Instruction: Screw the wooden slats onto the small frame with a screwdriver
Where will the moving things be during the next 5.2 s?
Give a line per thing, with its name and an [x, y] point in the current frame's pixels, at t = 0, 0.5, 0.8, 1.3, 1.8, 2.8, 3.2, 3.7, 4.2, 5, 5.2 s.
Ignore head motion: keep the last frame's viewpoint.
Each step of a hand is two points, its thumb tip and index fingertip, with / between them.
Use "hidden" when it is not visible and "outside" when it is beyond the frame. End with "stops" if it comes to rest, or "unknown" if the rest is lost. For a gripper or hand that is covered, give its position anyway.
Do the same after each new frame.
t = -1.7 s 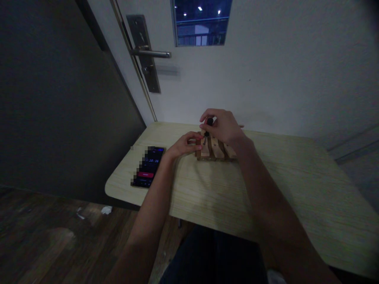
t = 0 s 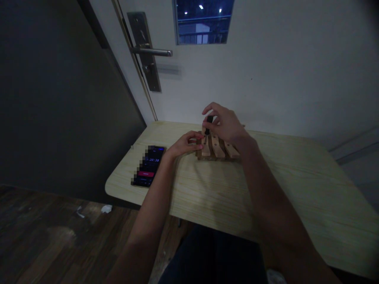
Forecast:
right hand: [203, 125]/[203, 118] [200, 126]/[209, 123] [204, 124]/[201, 120] [200, 125]/[211, 124] [207, 125]/[198, 122] [205, 129]/[203, 126] [200, 126]/[211, 125] [206, 129]/[199, 117] [203, 126]/[209, 125] [204, 126]/[206, 123] [202, 120]/[209, 123]

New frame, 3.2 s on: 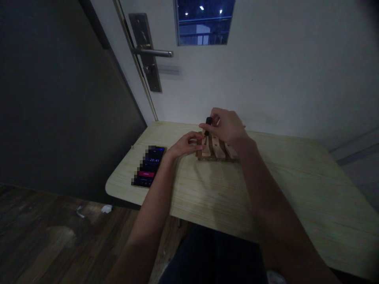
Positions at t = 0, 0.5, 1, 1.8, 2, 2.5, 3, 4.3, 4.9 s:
right hand: [200, 126]/[211, 125] [206, 130]/[199, 117] [204, 127]/[209, 126] [205, 126]/[207, 123] [202, 121]/[210, 124] [203, 119]/[204, 128] [198, 120]/[208, 131] [204, 129]/[200, 127] [203, 129]/[203, 121]

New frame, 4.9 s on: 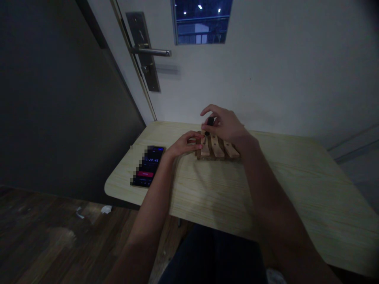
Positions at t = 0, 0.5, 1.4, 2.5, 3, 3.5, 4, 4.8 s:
right hand: [202, 128]/[202, 120] [203, 126]/[212, 123] [200, 127]/[207, 125] [200, 127]/[212, 124] [205, 129]/[200, 126] [204, 128]/[203, 124] [202, 127]/[208, 123] [202, 125]/[208, 122]

